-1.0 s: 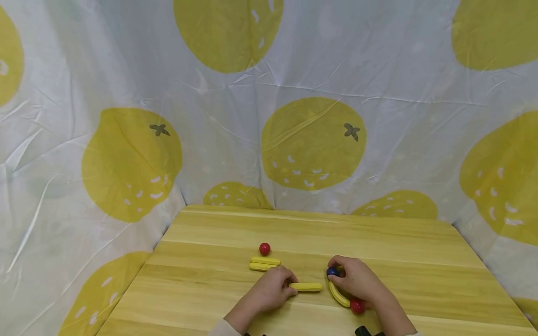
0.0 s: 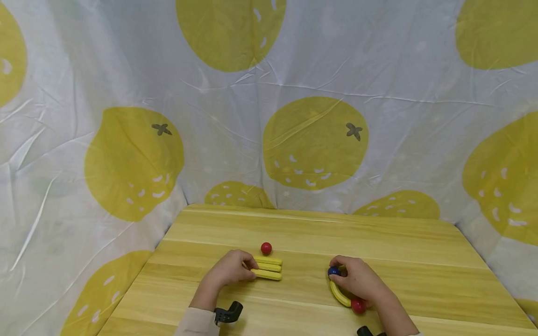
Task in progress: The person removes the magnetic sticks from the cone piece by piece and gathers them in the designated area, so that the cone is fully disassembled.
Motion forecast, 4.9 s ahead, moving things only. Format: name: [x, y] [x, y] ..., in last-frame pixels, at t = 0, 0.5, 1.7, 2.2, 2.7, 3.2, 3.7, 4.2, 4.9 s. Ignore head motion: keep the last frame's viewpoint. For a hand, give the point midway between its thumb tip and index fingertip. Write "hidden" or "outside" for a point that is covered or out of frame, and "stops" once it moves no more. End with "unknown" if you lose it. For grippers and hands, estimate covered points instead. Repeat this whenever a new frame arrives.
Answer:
blue magnetic ball: [335, 273] [334, 273] [312, 285] [307, 287] [307, 288] [309, 288] [302, 275] [266, 244] [251, 246]
curved yellow magnetic stick: hidden [345, 266] [328, 280] [325, 282] [325, 282] [326, 280] stops
curved yellow magnetic stick: [337, 294] [337, 294] [312, 308] [309, 313] stops
red magnetic ball: [358, 305] [358, 305] [330, 322] stops
curved pink magnetic stick: hidden [370, 299] [347, 314] stops
left hand: [251, 276] [249, 276] [301, 282] [306, 289] [306, 291] [307, 291] [300, 278] [263, 245] [246, 246]
right hand: [324, 276] [338, 265] [318, 284] [314, 287] [314, 287] [317, 284] stops

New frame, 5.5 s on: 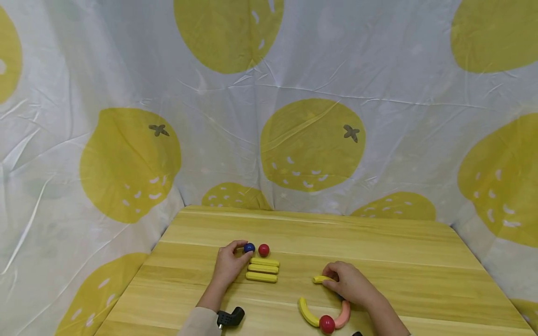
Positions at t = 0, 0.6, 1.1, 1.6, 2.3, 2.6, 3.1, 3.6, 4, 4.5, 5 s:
blue magnetic ball: [249, 248] [253, 246] [258, 239] [259, 236] [250, 249] stops
curved yellow magnetic stick: [326, 280] [326, 280] [326, 280] [326, 280] [325, 279] [326, 280] [326, 280] [328, 277] [333, 274] [338, 267] [337, 272]
curved yellow magnetic stick: [306, 315] [306, 315] [306, 315] [306, 315] [306, 315] [306, 315] [306, 315] [304, 310] [299, 299] [304, 277] [309, 256]
red magnetic ball: [327, 324] [327, 324] [327, 324] [327, 324] [327, 324] [327, 324] [327, 324] [323, 321] [314, 315] [307, 291] [301, 268]
curved pink magnetic stick: [344, 315] [344, 315] [344, 315] [344, 315] [344, 315] [344, 315] [344, 315] [341, 316] [334, 315] [321, 302] [315, 290]
blue magnetic ball: hidden hidden hidden hidden hidden hidden hidden [341, 297] [341, 295] [333, 286] [330, 289]
left hand: [245, 248] [244, 249] [246, 236] [254, 234] [245, 248] [246, 247] [246, 248] [243, 245] [256, 245] [312, 288] [320, 295]
right hand: [317, 283] [317, 283] [317, 284] [317, 284] [316, 283] [316, 283] [316, 282] [319, 281] [324, 276] [333, 267] [329, 269]

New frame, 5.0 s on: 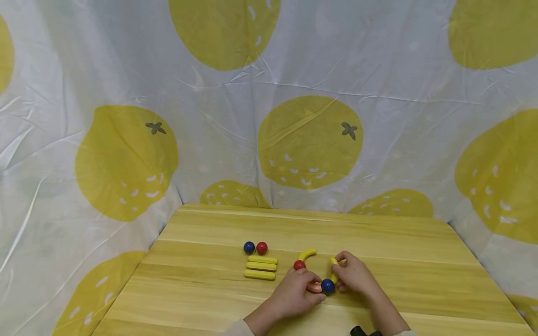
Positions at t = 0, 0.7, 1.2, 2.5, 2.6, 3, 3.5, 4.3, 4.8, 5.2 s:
curved yellow magnetic stick: [335, 269] [329, 274] [358, 265] stops
curved yellow magnetic stick: [307, 254] [308, 254] [317, 259] [322, 265] [323, 268] [324, 274] [324, 277] [339, 265] [369, 260] [369, 264]
red magnetic ball: [299, 266] [297, 266] [302, 267] hidden hidden [307, 274] [307, 276] stops
curved pink magnetic stick: [313, 287] [306, 287] [307, 290] [307, 297] [307, 302] [305, 300] [306, 302] [310, 305] stops
blue magnetic ball: [328, 287] [320, 291] [320, 296] [320, 305] [317, 309] [315, 310] [319, 312] [326, 315] stops
left hand: [318, 292] [322, 294] [322, 296] [311, 278] [310, 276] [307, 275] [306, 277] [307, 281] stops
right hand: [327, 266] [324, 268] [350, 260] [316, 270] [317, 273] [315, 278] [315, 280] [331, 269] [362, 260] [363, 264]

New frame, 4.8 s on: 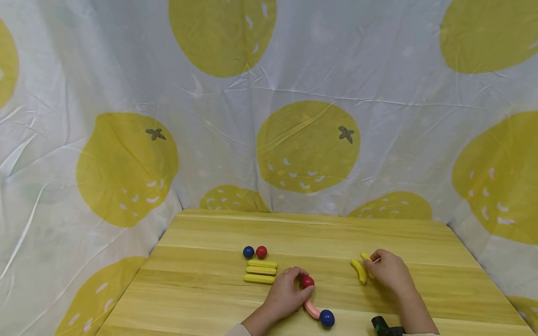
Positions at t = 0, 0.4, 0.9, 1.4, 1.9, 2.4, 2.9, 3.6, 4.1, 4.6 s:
red magnetic ball: [308, 283] [308, 283] [307, 281] [303, 278] [302, 277] [302, 276] [301, 275] [296, 262] [257, 236] [234, 238]
curved pink magnetic stick: [311, 309] [311, 309] [311, 307] [312, 300] [313, 294] stops
blue magnetic ball: [327, 318] [327, 318] [327, 317] [331, 303] [329, 289] stops
left hand: [307, 285] [307, 284] [306, 284] [304, 277] [302, 275] [302, 274] [301, 272] [290, 257] [254, 235] [231, 236]
right hand: [362, 263] [363, 267] [362, 262] [322, 277] [310, 297] stops

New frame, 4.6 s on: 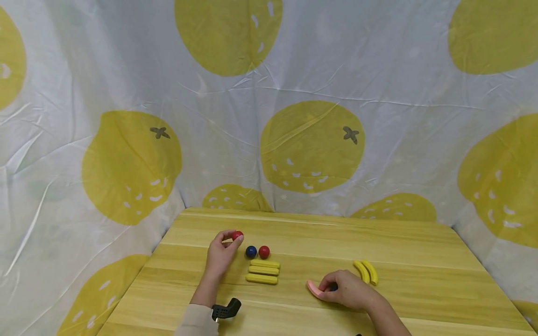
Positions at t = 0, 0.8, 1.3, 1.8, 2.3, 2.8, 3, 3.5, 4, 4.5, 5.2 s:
red magnetic ball: [237, 237] [238, 250] stops
curved pink magnetic stick: [317, 293] [317, 293] [317, 292] [319, 282] [321, 281] [324, 281] [324, 284] [323, 285] [323, 285] [333, 276] [383, 265]
blue magnetic ball: [333, 288] [333, 288] [333, 289] [333, 299] [322, 299] [310, 292] [306, 288] stops
left hand: [234, 236] [235, 249] [234, 247] [232, 242] [245, 234] [294, 274] [301, 285] [307, 290] stops
right hand: [313, 298] [313, 298] [313, 297] [310, 279] [316, 280] [318, 285] [319, 288] [311, 288] [311, 289] [323, 280] [374, 260]

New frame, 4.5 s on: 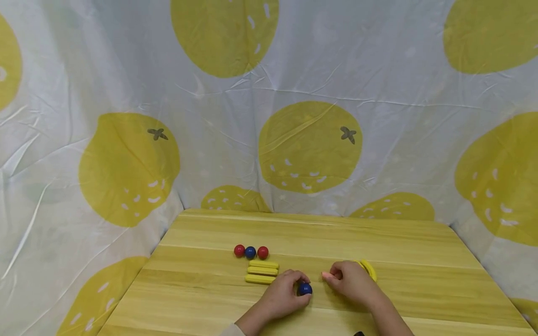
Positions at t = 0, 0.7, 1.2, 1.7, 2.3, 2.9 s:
curved pink magnetic stick: [331, 276] [381, 265] [380, 271] stops
blue magnetic ball: [305, 290] [305, 290] [307, 291] [288, 263] [231, 240] [226, 252]
left hand: [306, 293] [307, 293] [309, 294] [286, 264] [228, 239] [222, 253]
right hand: [321, 280] [372, 259] [372, 265] [371, 266] [369, 258] [368, 257]

